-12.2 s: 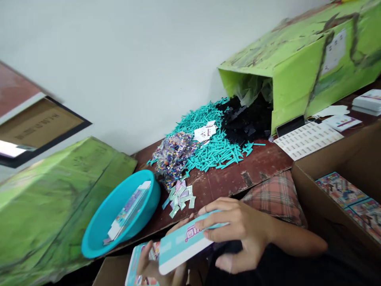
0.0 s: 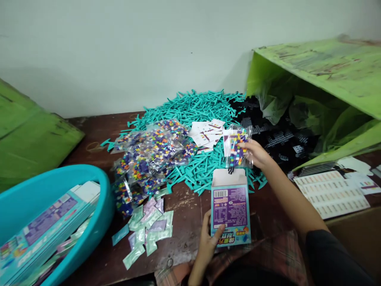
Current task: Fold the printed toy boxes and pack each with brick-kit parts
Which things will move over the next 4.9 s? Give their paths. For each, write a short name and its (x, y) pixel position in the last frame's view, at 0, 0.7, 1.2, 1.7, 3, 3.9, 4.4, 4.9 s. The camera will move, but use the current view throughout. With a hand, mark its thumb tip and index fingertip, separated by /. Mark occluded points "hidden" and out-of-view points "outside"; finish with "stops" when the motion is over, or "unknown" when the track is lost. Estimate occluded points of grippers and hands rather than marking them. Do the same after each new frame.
teal and purple printed toy box: (230, 211) (231, 217) (233, 220) (234, 242) (231, 246) (227, 244) (223, 246) (217, 252)
bag of colorful bricks with leaflet and kit parts: (238, 148) (235, 174) (233, 182) (225, 204) (213, 240) stops
left hand: (222, 222)/(214, 211) (225, 228)/(217, 214) (226, 231)/(218, 217) (226, 231)/(209, 205) (227, 229)/(219, 196) (217, 204)/(218, 201) (213, 215)/(221, 215) (218, 226)/(224, 224)
right hand: (239, 142)/(237, 140) (237, 184)/(230, 166) (239, 186)/(238, 180) (231, 201)/(231, 203) (241, 223)/(244, 215) (241, 230)/(244, 223) (245, 243)/(242, 234) (241, 250)/(237, 242)

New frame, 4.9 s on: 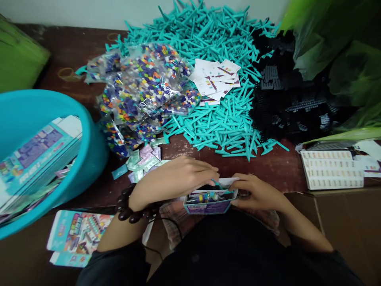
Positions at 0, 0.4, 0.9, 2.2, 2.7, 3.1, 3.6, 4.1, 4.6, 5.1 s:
teal and purple printed toy box: (209, 203) (212, 205) (208, 204) (213, 202) (211, 202) (211, 201) (230, 207) (236, 205) (235, 208) (234, 211)
left hand: (214, 183)/(220, 181) (215, 185)/(220, 185) (212, 186)/(218, 180) (216, 202)/(221, 186) (204, 205)/(203, 182) (200, 208)/(189, 179) (208, 183)/(212, 187) (220, 183)/(220, 182) (217, 183)/(221, 184) (213, 183)/(219, 189)
right hand: (231, 203)/(229, 196) (235, 206)/(231, 200) (232, 202)/(220, 188) (231, 201)/(228, 182) (227, 202)/(219, 182) (231, 196)/(229, 176) (242, 178)/(235, 180) (244, 181)/(245, 179) (243, 180)/(240, 180) (244, 191)/(237, 185)

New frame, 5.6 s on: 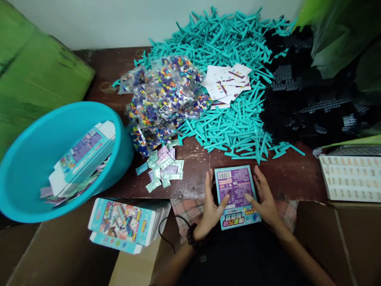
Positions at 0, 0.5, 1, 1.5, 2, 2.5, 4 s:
teal and purple printed toy box: (237, 197) (207, 189) (195, 186) (194, 184) (197, 182) (200, 181) (205, 198)
left hand: (227, 195)/(208, 174) (206, 187)/(192, 168) (195, 166)/(188, 152) (187, 164)/(179, 151) (111, 161)/(88, 152) (104, 161)/(93, 162) (204, 171)/(204, 163)

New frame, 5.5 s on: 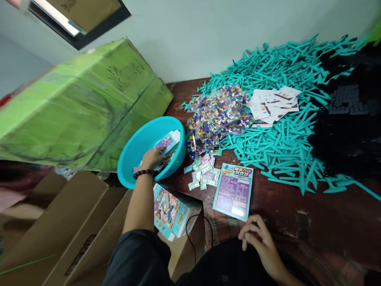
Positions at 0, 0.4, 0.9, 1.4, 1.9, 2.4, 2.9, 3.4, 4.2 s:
teal and purple printed toy box: (164, 146) (138, 130) (284, 217) (273, 232) (275, 236) (265, 231) (263, 230) (257, 226) (207, 182)
left hand: (172, 155)/(166, 150) (162, 166)/(143, 151) (254, 204)/(247, 173) (242, 194)/(235, 170) (240, 197)/(250, 197) (244, 206)/(231, 179) (241, 199)/(242, 182) (236, 195)/(242, 189) (196, 205)/(192, 189)
right hand: (245, 228)/(247, 230) (250, 232)/(249, 206) (317, 210)/(313, 202) (295, 241)/(318, 206) (304, 206)/(300, 180) (284, 238)/(269, 229) (269, 190)/(263, 188) (263, 203)/(249, 193) (222, 114)/(233, 101)

